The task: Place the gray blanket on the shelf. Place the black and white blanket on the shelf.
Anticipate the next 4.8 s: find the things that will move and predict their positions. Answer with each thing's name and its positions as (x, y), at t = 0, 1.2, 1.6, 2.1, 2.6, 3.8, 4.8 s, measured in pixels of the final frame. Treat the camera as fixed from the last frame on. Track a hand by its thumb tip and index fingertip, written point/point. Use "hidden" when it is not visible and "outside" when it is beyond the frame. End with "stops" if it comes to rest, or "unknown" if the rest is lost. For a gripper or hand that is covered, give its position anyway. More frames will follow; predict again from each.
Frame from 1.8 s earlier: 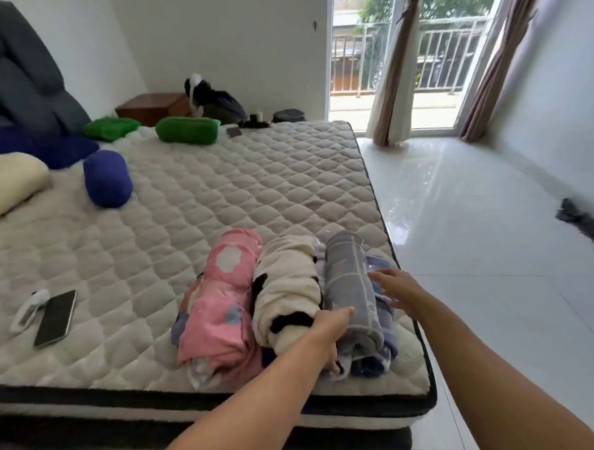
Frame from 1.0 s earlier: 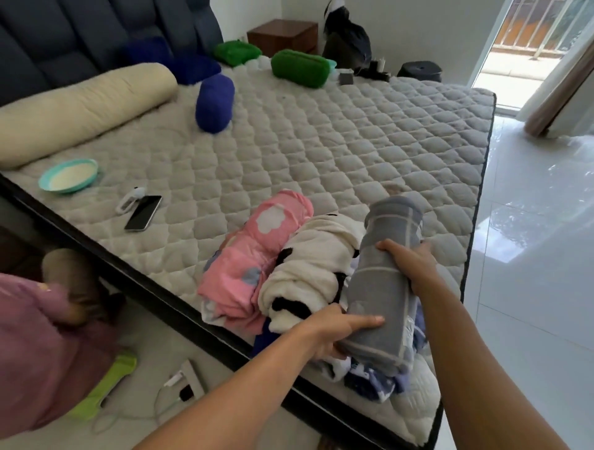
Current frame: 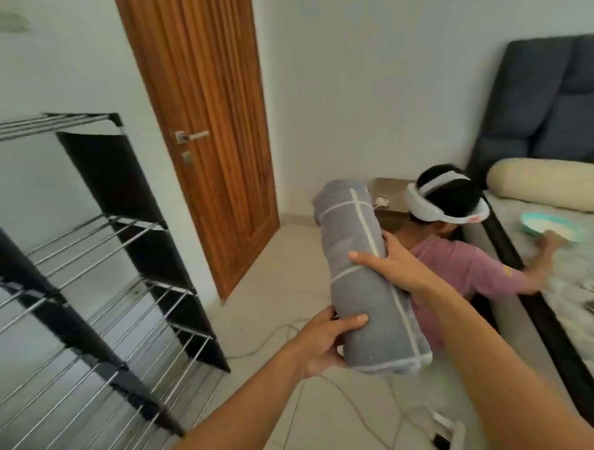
gray checked rolled blanket: (367, 278) (106, 208) (111, 219) (103, 210) (112, 210) stops
left hand: (371, 321)/(365, 306) (104, 200)/(101, 208) (100, 208)/(100, 214) (96, 209)/(76, 208) (313, 236)/(310, 233) outside outside
right hand: (347, 253)/(370, 231) (74, 193)/(92, 179) (78, 202)/(98, 195) (138, 199)/(135, 198) (350, 257)/(354, 256) outside outside

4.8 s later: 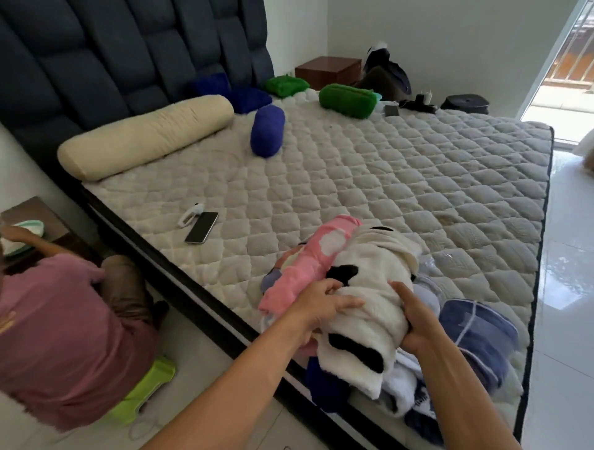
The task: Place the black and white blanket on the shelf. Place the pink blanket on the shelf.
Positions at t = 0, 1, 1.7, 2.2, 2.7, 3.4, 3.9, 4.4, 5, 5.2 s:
black and white rolled blanket: (369, 306) outside hidden hidden hidden hidden hidden hidden hidden hidden
pink rolled blanket: (306, 267) (306, 267) (306, 267) (306, 267) (306, 267) (306, 267) (306, 267) (306, 267) (320, 282) (321, 283)

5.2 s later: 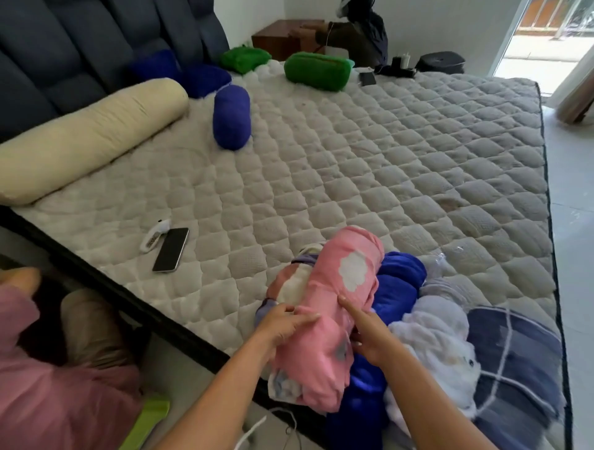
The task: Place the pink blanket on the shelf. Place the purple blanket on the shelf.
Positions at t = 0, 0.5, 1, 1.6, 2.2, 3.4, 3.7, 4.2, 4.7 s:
pink rolled blanket: (329, 315) (318, 306) outside hidden hidden hidden hidden hidden hidden
left hand: (321, 314)/(309, 311) (295, 335)/(302, 315) outside unknown
right hand: (335, 293)/(347, 306) (312, 299)/(344, 277) outside unknown

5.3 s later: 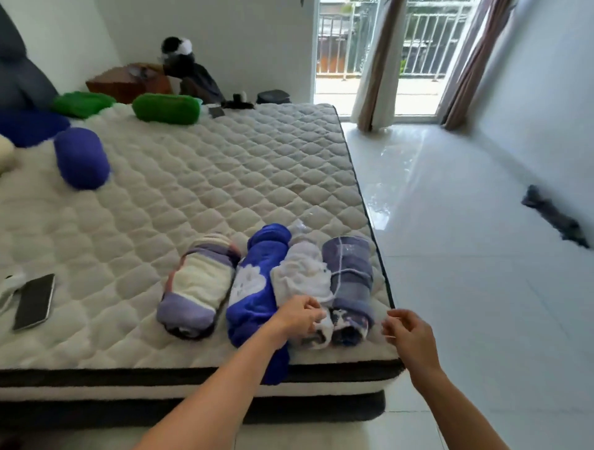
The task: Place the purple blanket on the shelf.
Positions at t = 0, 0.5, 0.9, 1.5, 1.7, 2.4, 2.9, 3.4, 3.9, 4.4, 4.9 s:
purple checked rolled blanket: (348, 286) (348, 284) (349, 288) (356, 243) (330, 240) hidden hidden hidden hidden hidden hidden
left hand: (323, 314)/(323, 314) (337, 257)/(330, 256) (346, 256)/(335, 260) (350, 229)/(342, 238) (330, 239)/(326, 237) unknown
right hand: (387, 322)/(382, 321) (357, 272)/(362, 277) (351, 259)/(348, 264) (380, 221)/(363, 225) (352, 211)/(330, 218) unknown

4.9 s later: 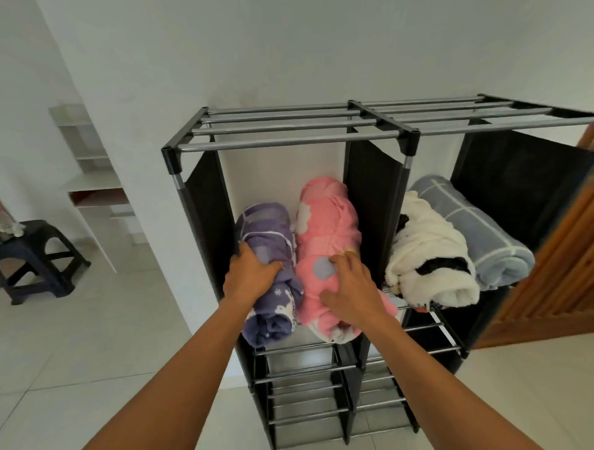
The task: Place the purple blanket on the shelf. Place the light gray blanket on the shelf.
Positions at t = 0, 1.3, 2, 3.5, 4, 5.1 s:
pink rolled blanket: (329, 258) hidden hidden hidden hidden (355, 278)

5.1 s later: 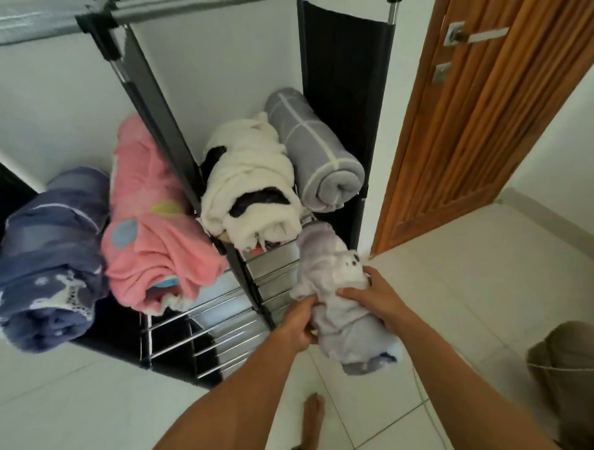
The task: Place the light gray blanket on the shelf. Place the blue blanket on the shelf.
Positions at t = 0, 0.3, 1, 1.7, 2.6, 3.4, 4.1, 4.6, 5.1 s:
light gray rolled blanket: (339, 297) (327, 263) (325, 253) stops
left hand: (329, 291)/(331, 298) (321, 263)/(324, 261) (318, 244)/(311, 240) (456, 300)/(449, 297) unknown
right hand: (336, 288)/(351, 270) (360, 281)/(369, 290) (333, 267)/(334, 262) (461, 350)/(460, 350) unknown

